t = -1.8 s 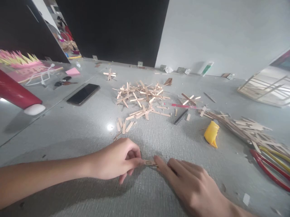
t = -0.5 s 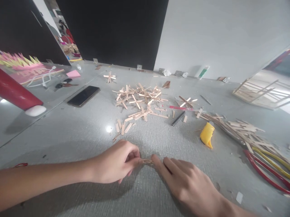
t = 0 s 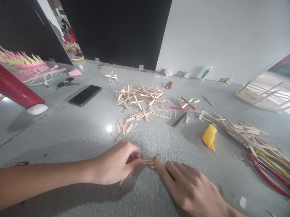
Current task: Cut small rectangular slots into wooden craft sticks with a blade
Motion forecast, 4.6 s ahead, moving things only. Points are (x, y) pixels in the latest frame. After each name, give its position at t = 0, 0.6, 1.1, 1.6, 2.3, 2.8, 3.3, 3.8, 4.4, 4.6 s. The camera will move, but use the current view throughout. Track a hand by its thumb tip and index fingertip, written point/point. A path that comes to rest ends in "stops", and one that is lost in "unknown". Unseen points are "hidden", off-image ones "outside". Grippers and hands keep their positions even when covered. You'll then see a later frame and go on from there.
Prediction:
wooden craft stick with a slot: (149, 162) (149, 162) (148, 162) (148, 160) (159, 162) (156, 162) (156, 163) (149, 160) (145, 165) (145, 165)
slim black and gold craft knife: hidden hidden hidden hidden (166, 175) (166, 174) (177, 169) hidden hidden hidden
left hand: (149, 161)/(137, 172) (149, 161)/(137, 174) (149, 163)/(137, 174) (149, 161)/(138, 174) (148, 164)/(157, 164) (158, 161)/(156, 171) (158, 164)/(152, 171) (148, 164)/(139, 178) (142, 166)/(134, 184) (143, 165)/(135, 183)
right hand: (174, 178)/(159, 162) (172, 179)/(160, 162) (170, 177)/(159, 161) (171, 177)/(159, 161) (177, 176)/(171, 162) (183, 182)/(170, 163) (169, 164)/(164, 167) (167, 171)/(156, 161) (166, 175)/(152, 164) (165, 175)/(152, 164)

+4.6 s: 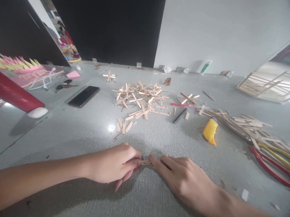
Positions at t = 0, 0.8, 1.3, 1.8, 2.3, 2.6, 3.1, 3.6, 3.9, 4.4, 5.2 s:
slim black and gold craft knife: hidden hidden hidden hidden (191, 170) hidden hidden hidden hidden (200, 176) (194, 172)
left hand: (144, 163)/(136, 180) (142, 163)/(135, 180) (144, 163)/(132, 179) (145, 163)/(133, 178) (145, 163)/(134, 178) (146, 162)/(136, 179) (147, 165)/(135, 176) (148, 162)/(134, 178) (147, 161)/(132, 178) (147, 162)/(132, 178) (147, 159)/(133, 174)
right hand: (166, 172)/(153, 161) (168, 171)/(154, 160) (169, 172)/(155, 162) (168, 174)/(154, 163) (166, 173)/(154, 163) (167, 173)/(155, 160) (177, 176)/(162, 160) (171, 174)/(158, 162) (171, 175)/(157, 161) (171, 176)/(157, 164) (171, 172)/(159, 161)

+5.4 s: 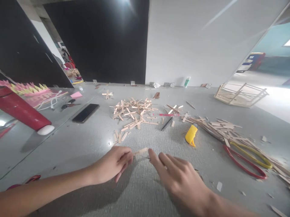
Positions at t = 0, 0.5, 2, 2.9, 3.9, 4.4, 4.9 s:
wooden craft stick with a slot: (140, 152) (143, 162) (132, 155) (139, 147) (136, 148) (136, 149) (141, 150)
slim black and gold craft knife: (174, 168) (162, 158) (156, 168) (159, 160) (168, 156) (172, 155) (172, 155)
yellow utility knife: (191, 135) (191, 135) (191, 135) (191, 135) (171, 158) (167, 160) (164, 162)
left hand: (138, 155)/(133, 170) (133, 165)/(141, 164) (145, 167)/(144, 174) (137, 152)/(135, 167) (131, 156)/(136, 162) (132, 156)/(133, 161) (141, 156)/(142, 167)
right hand: (161, 167)/(152, 156) (151, 161)/(152, 166) (141, 175)/(148, 177) (161, 160)/(164, 169) (166, 162)/(161, 147) unknown

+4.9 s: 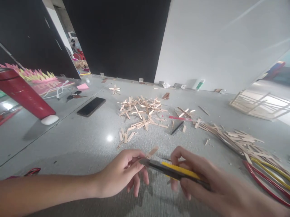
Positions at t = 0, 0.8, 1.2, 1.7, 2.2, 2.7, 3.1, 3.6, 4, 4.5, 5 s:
wooden craft stick with a slot: (151, 153) (153, 158) (155, 164) (158, 169) (159, 168) (157, 169) (156, 170) (156, 169) (155, 169) (154, 169) (153, 166)
yellow utility knife: (179, 172) (177, 171) (187, 195) (190, 202) (192, 200) (184, 192) (182, 192) (175, 184) (180, 186) (171, 181) (162, 174)
left hand: (152, 161)/(151, 173) (153, 164)/(151, 178) (155, 170)/(151, 185) (158, 174)/(156, 188) (157, 173)/(153, 192) (155, 175)/(151, 193) (154, 175)/(150, 194) (153, 176)/(149, 195) (151, 177)/(147, 194) (155, 176)/(144, 197) (151, 173)/(143, 194)
right hand: (180, 178)/(175, 171) (165, 170)/(159, 158) (166, 167)/(159, 157) (165, 176)/(158, 172) (169, 176)/(161, 174) (169, 182)/(159, 172) (169, 184)/(157, 168) (173, 185)/(158, 167) (170, 180)/(158, 168) (174, 184)/(158, 175) (171, 181)/(157, 164)

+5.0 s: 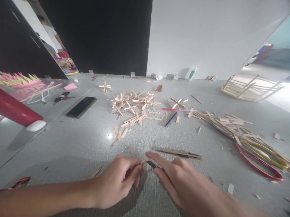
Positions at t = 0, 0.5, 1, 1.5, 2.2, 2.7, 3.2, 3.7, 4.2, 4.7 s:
wooden craft stick with a slot: (147, 160) (148, 161) (151, 163) (151, 166) (149, 164) (146, 158) (146, 157) (146, 161) (145, 157) (144, 160)
yellow utility knife: (156, 167) (153, 166) (158, 168) (159, 169) (164, 167) (154, 162) (150, 161) (155, 161) (152, 159) (151, 161)
left hand: (146, 168)/(138, 188) (144, 172)/(139, 188) (145, 169)/(141, 187) (147, 171)/(142, 189) (147, 170)/(142, 186) (145, 166)/(139, 183) (145, 166)/(138, 184) (144, 169)/(141, 185) (144, 165)/(137, 182) (143, 168)/(137, 185)
right hand: (165, 173)/(151, 158) (175, 183)/(150, 160) (162, 172)/(151, 166) (163, 174)/(153, 173) (162, 171)/(154, 172) (165, 170)/(152, 161) (174, 179)/(160, 177) (159, 166)/(156, 160) (162, 165)/(151, 156) (172, 173)/(150, 154)

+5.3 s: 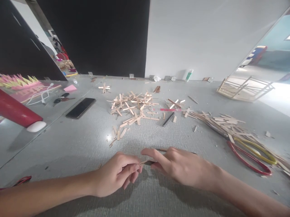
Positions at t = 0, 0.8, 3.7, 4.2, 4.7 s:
wooden craft stick with a slot: (145, 162) (146, 171) (145, 163) (148, 167) (150, 165)
slim black and gold craft knife: (174, 151) (174, 151) (166, 168) (171, 169) (172, 164)
yellow utility knife: (151, 163) hidden (190, 142) stops
left hand: (142, 166)/(141, 183) (144, 170)/(138, 185) (134, 174)/(139, 186) (139, 174)/(139, 198) (140, 167)/(141, 190)
right hand: (157, 168)/(148, 157) (155, 173)/(149, 160) (158, 169)/(159, 163) (158, 169)/(158, 175) (155, 165)/(162, 178)

